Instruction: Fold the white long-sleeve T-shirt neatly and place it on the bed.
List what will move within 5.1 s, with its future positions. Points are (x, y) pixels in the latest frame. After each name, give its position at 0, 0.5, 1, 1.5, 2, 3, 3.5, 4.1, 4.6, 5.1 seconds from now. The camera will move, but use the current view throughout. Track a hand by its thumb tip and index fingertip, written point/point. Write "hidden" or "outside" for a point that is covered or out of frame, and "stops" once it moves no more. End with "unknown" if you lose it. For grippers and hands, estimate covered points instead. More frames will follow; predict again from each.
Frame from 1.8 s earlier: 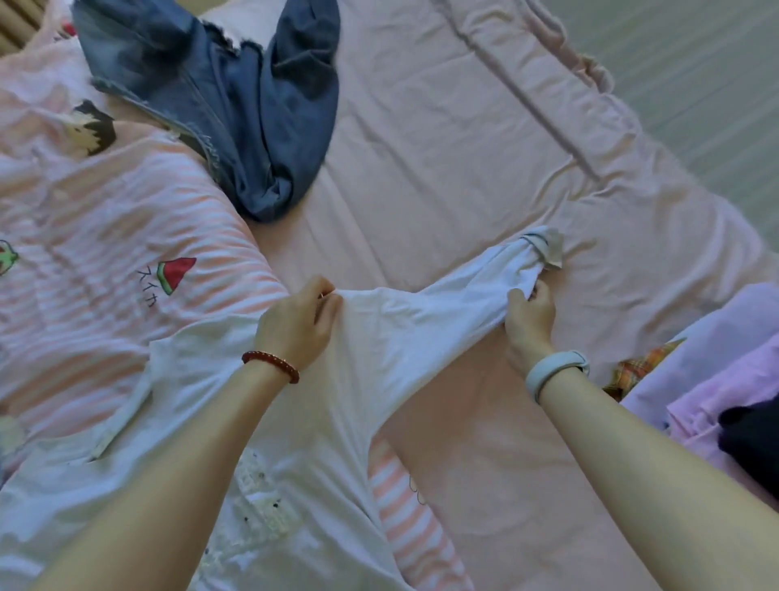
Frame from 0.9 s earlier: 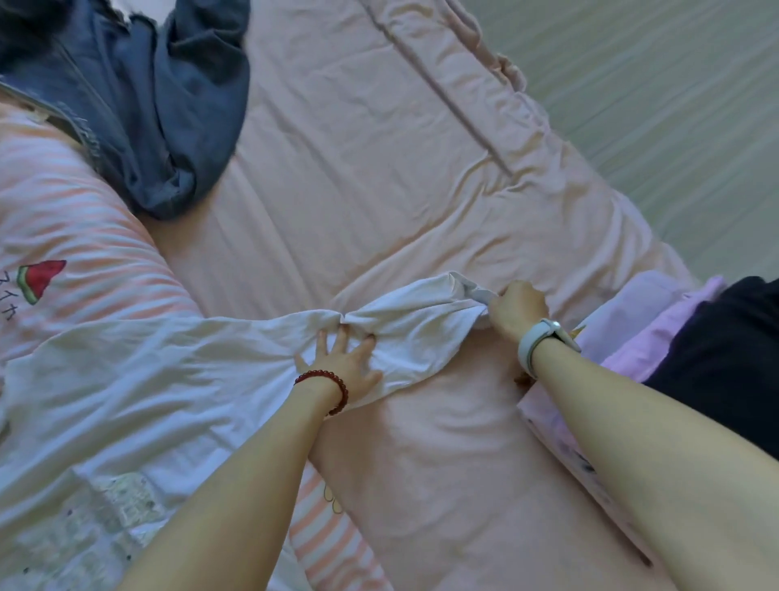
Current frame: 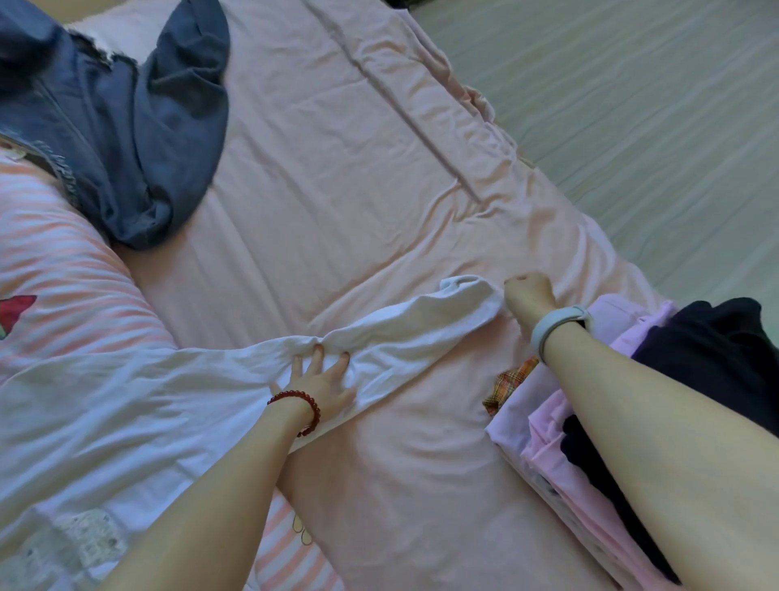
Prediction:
white long-sleeve T-shirt: (97, 512) (88, 520) (110, 497) outside outside outside outside outside outside hidden
left hand: (352, 385)/(348, 349) (348, 393)/(348, 352) (348, 391)/(348, 350) (269, 436)/(274, 406) outside outside unknown
right hand: (518, 281)/(505, 284) (456, 296)/(460, 298) (507, 240)/(504, 249) (358, 375)/(361, 335) outside outside unknown

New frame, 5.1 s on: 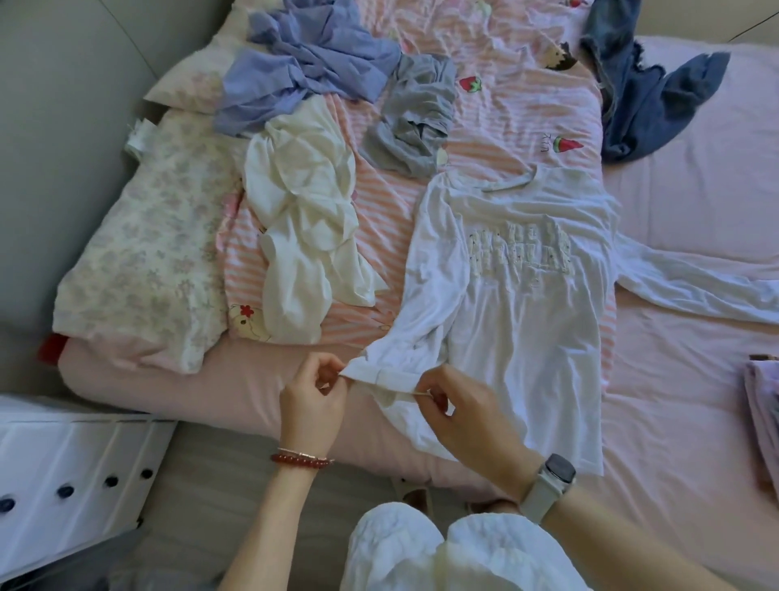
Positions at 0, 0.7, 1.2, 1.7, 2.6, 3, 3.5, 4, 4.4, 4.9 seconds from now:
white long-sleeve T-shirt: (521, 299) (499, 300) (498, 291) (508, 298) (510, 287) (509, 292) (475, 287) (493, 266) (530, 269) (509, 282)
left hand: (346, 374)/(344, 371) (281, 412)/(288, 398) (344, 410)/(350, 402) (483, 274)/(481, 252) (477, 204)/(467, 211) (541, 232)/(540, 217) (608, 270)/(598, 258) (618, 262)/(612, 250) (527, 166)/(559, 182) (454, 202)/(452, 210)
right hand: (420, 388)/(419, 390) (342, 415)/(333, 408) (347, 370)/(347, 376) (542, 267)/(539, 272) (624, 234)/(630, 239) (635, 243)/(643, 233) (741, 309)/(743, 328) (770, 265)/(766, 262) (571, 234)/(555, 232) (572, 253)/(567, 235)

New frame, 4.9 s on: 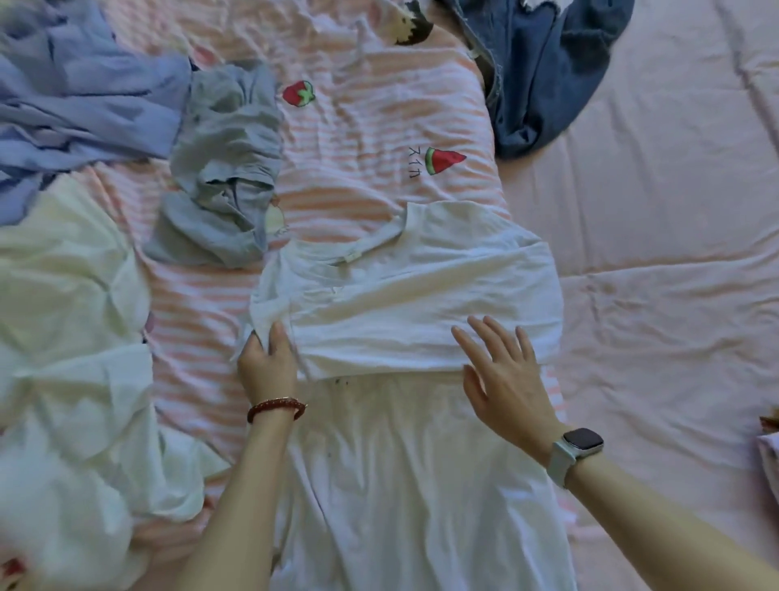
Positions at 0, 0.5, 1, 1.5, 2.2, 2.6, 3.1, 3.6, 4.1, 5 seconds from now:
white long-sleeve T-shirt: (408, 390) (399, 399) (385, 405) (384, 389) (386, 372) (390, 370) (382, 453) (404, 546) (411, 559) (391, 549)
left hand: (272, 324)/(279, 330) (256, 337)/(231, 337) (234, 260)/(226, 279) (278, 328)/(269, 345) (296, 281)/(253, 247) (294, 248)/(273, 248) (282, 386)/(289, 353) outside outside (277, 464)/(272, 464)
right hand: (471, 363)/(459, 327) (477, 357)/(472, 333) (324, 358)/(301, 329) (355, 311)/(349, 291) (440, 245)/(441, 206) (438, 211)/(449, 214) (461, 339)/(464, 338) outside outside (543, 432)/(547, 438)

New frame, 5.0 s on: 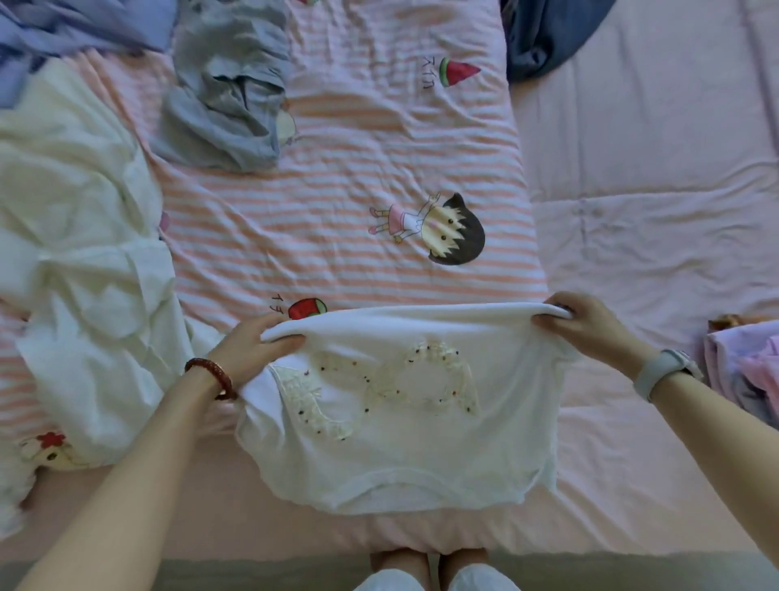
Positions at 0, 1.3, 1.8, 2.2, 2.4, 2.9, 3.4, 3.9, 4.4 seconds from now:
white long-sleeve T-shirt: (408, 402) (386, 287) (383, 292) (346, 285) (320, 284) (317, 292) (316, 294) (303, 289) (313, 299)
left hand: (308, 337)/(304, 336) (397, 293)/(381, 244) (423, 312)/(412, 274) (277, 290)/(307, 289) (242, 313)/(280, 325) (275, 306)/(276, 314) (258, 322)/(252, 329) (264, 312)/(272, 326) (276, 324)/(256, 334)
right hand: (537, 316)/(541, 320) (507, 243)/(531, 232) (509, 266)/(515, 267) (348, 254)/(340, 211) (277, 295)/(262, 274) (306, 216)/(297, 197) (290, 203)/(280, 173) (284, 175)/(288, 173) (305, 293)/(284, 267)

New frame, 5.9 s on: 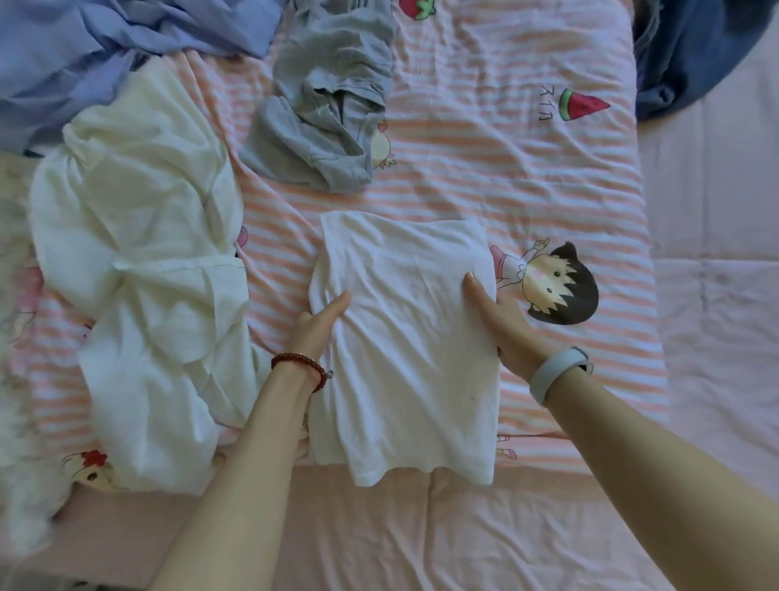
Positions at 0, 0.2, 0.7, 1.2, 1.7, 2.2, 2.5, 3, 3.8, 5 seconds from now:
white long-sleeve T-shirt: (408, 347) (411, 290) outside (431, 322) (436, 308) (432, 314) (432, 316) (430, 312) (679, 538) outside
left hand: (355, 284)/(338, 299) (341, 213)/(336, 229) outside (361, 354)/(362, 361) (347, 279)/(336, 291) (400, 309)/(380, 271) (390, 308)/(349, 281) (373, 280)/(357, 268) (670, 470)/(628, 410) outside
right hand: (464, 271)/(459, 274) (500, 205)/(493, 213) outside (510, 354)/(510, 350) (507, 279)/(530, 261) (459, 306)/(455, 273) (485, 283)/(498, 249) (495, 277)/(500, 259) outside outside

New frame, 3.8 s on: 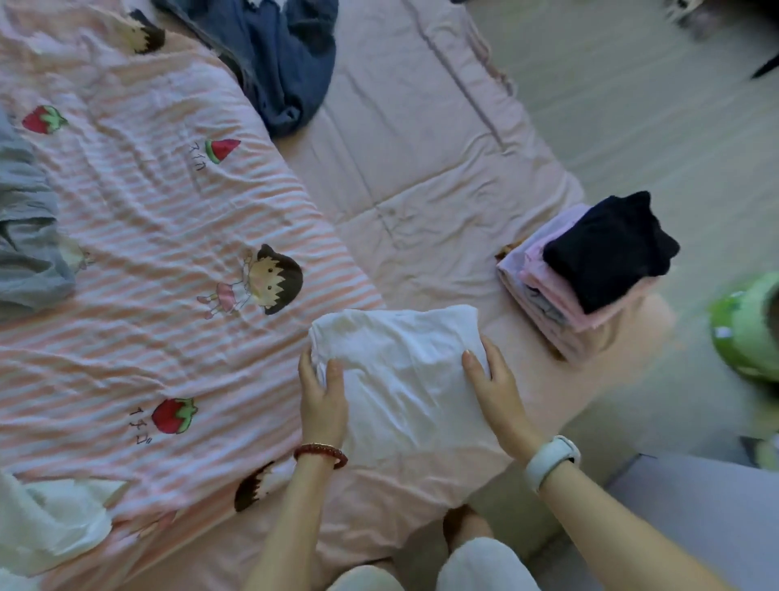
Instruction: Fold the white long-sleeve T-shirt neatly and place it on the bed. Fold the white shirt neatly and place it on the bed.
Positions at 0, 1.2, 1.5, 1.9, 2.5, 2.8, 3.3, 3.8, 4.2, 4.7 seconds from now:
white long-sleeve T-shirt: (402, 384) (598, 258) (609, 253) (598, 255) (582, 264) (557, 261) stops
cream-white shirt: (43, 524) (43, 524) (43, 524) (43, 524) (43, 524) (43, 524) (43, 524) (43, 524) outside outside
left hand: (333, 354)/(311, 335) (590, 248)/(558, 239) (607, 237)/(565, 233) (611, 248)/(593, 219) (588, 261)/(571, 227) (603, 238)/(578, 222) outside/(202, 585) outside outside outside
right hand: (459, 345)/(467, 327) (636, 226)/(630, 202) (649, 208)/(647, 186) (627, 221)/(616, 202) (610, 233)/(599, 214) (662, 213)/(639, 206) (401, 428)/(370, 405) outside outside (4, 544)/outside

